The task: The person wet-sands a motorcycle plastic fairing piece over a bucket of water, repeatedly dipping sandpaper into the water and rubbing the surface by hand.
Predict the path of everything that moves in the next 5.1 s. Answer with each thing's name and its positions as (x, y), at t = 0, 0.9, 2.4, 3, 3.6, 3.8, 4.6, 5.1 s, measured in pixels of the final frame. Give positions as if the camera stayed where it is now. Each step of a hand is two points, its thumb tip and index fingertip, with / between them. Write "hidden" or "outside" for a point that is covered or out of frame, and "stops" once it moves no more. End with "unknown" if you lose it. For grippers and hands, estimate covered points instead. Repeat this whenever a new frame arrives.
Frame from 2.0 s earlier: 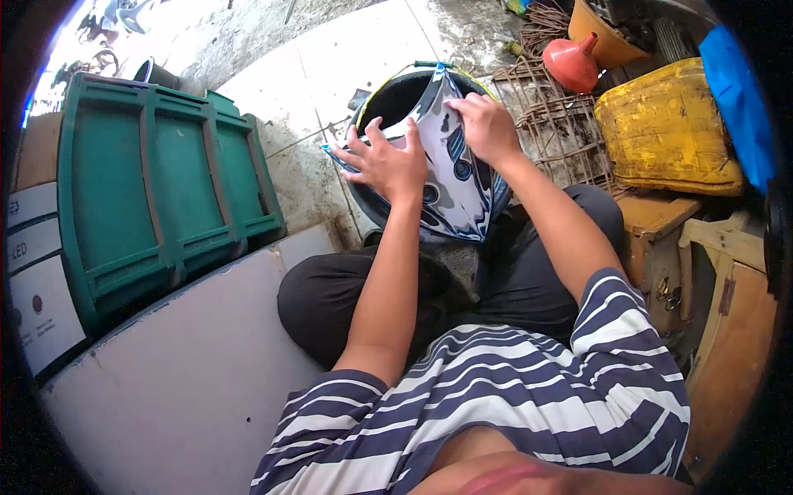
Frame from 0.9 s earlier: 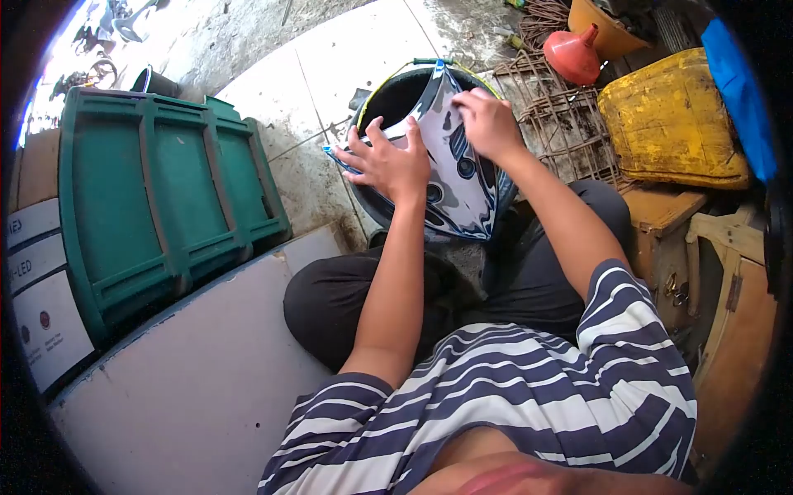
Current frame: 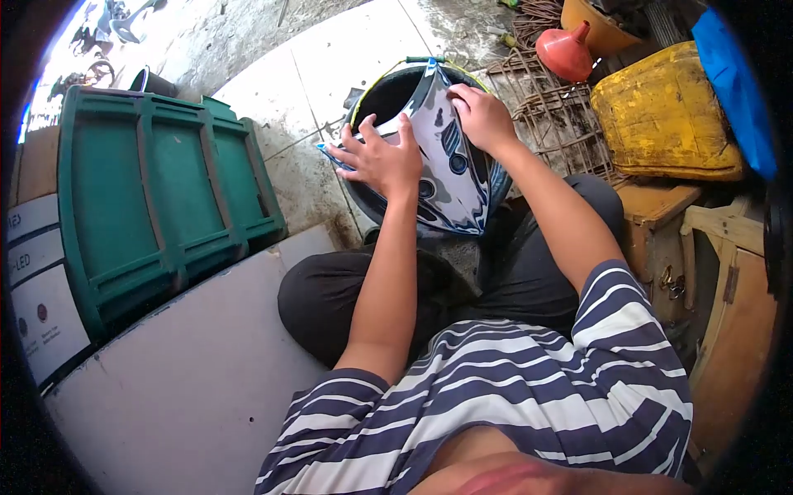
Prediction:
small piece of sandpaper: (452, 95) (450, 118) (445, 114) (448, 112) (460, 110) (464, 109) (453, 115) (468, 121)
right hand: (454, 96)/(448, 89) (452, 125)/(453, 121) (443, 107)/(445, 99) (450, 108)/(440, 91) (459, 108)/(461, 107) (462, 107)/(464, 104) (457, 112)/(462, 117) (468, 114)/(463, 124)

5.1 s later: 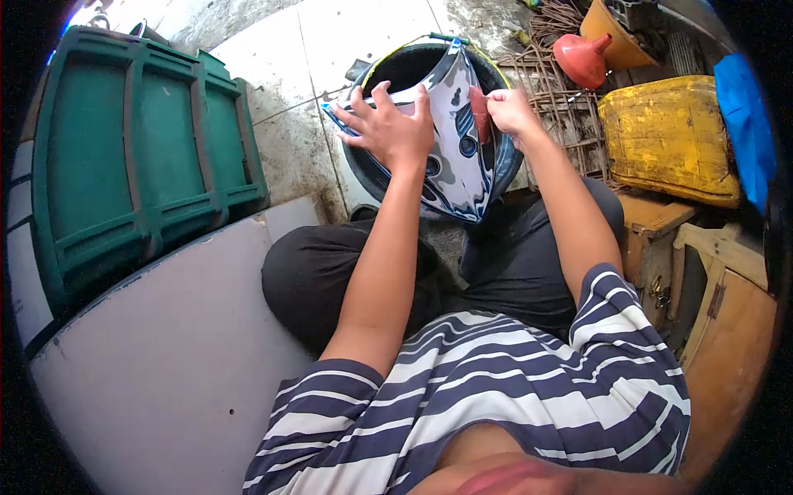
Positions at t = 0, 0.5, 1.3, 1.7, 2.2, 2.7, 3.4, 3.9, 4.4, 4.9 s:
small piece of sandpaper: (481, 106) (479, 111) (474, 89) (468, 86) (474, 109) (473, 97) (471, 87) (473, 108) (473, 102) (474, 100)
right hand: (481, 100)/(475, 109) (486, 106)/(478, 104) (471, 84)/(459, 85) (468, 80)/(468, 79) (471, 104)/(484, 99) (470, 87)/(477, 88) (474, 84)/(476, 81) (474, 100)/(474, 98) (471, 94)/(466, 90) (472, 89)/(468, 90)

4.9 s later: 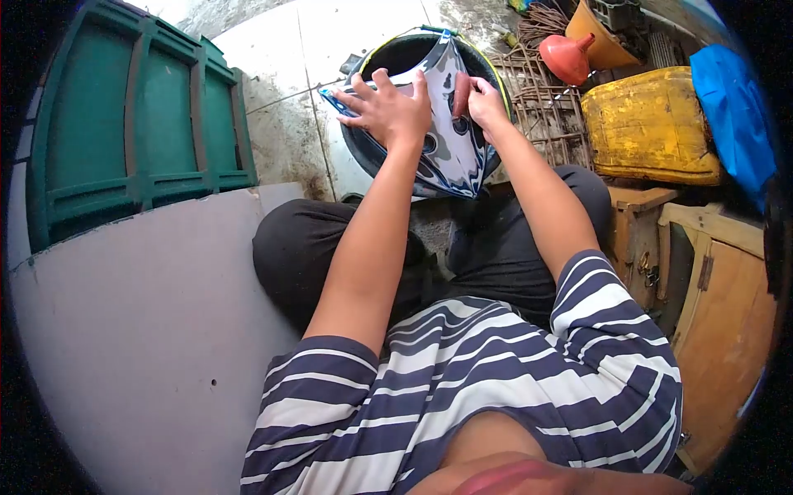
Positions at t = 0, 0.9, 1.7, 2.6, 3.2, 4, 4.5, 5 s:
white and blue motorcycle fairing: (441, 123) (442, 120) (441, 117) (440, 116) (424, 130) (427, 142) (425, 138) (433, 144)
small piece of sandpaper: (465, 92) (462, 86) (464, 71) (462, 73) (470, 109) (499, 128) (485, 141) (484, 140)
left hand: (419, 76)/(379, 74) (417, 77)/(378, 74) (418, 76)/(379, 72) (419, 78)/(380, 74) (426, 75)/(397, 70) (470, 109)/(459, 83) (448, 113)/(438, 74) (449, 118)/(446, 80)
right hand: (463, 80)/(459, 82) (464, 79)/(462, 76) (468, 76)/(460, 66) (466, 76)/(462, 70) (462, 115)/(464, 104) (499, 133)/(499, 126) (486, 141)/(486, 135) (482, 146)/(487, 140)

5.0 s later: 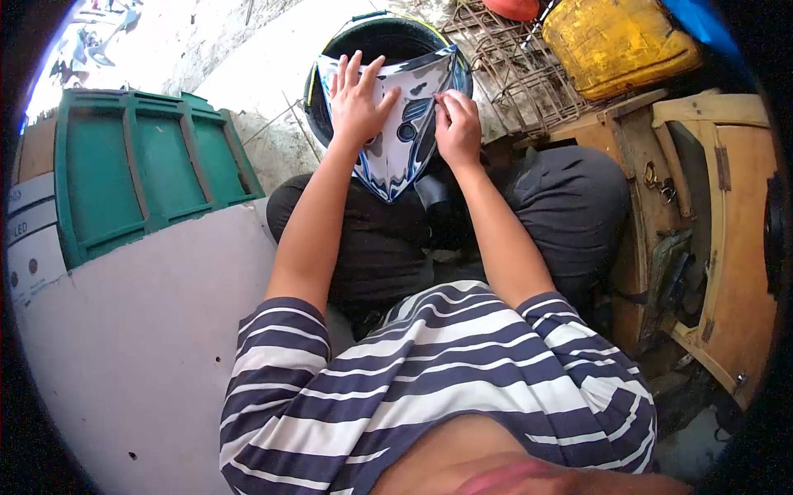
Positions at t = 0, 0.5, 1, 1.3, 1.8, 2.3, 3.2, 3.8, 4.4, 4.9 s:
small piece of sandpaper: (439, 99) (427, 101) (428, 97) (443, 88) (437, 93) (423, 101) (435, 95) stops

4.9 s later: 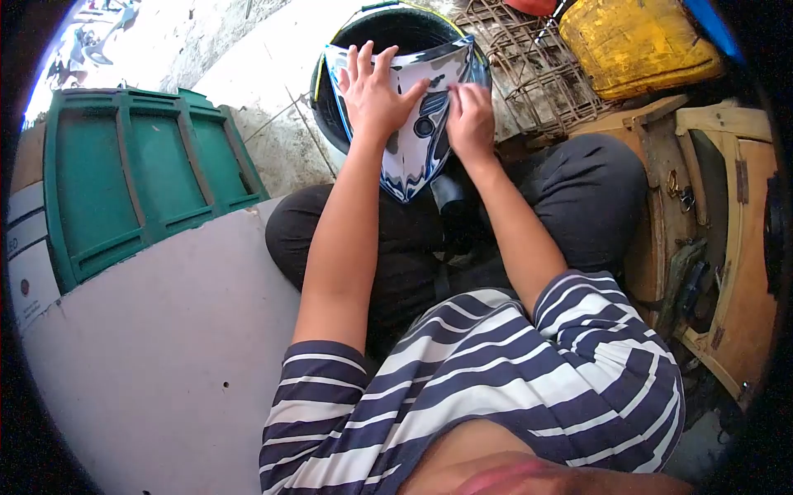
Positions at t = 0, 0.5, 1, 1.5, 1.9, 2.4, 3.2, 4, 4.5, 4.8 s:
small piece of sandpaper: (450, 89) (448, 89) (446, 90) (452, 90) (457, 81) (457, 83) (458, 84) (460, 79) (456, 79) (465, 75)
right hand: (450, 95)/(450, 90) (450, 94)/(448, 87) (449, 94)/(447, 88) (451, 93)/(453, 87) (457, 83)/(458, 78) (457, 85)/(458, 80) (459, 86)/(459, 80) (463, 85)/(460, 75) (459, 86)/(459, 63) (466, 81)/(467, 64)

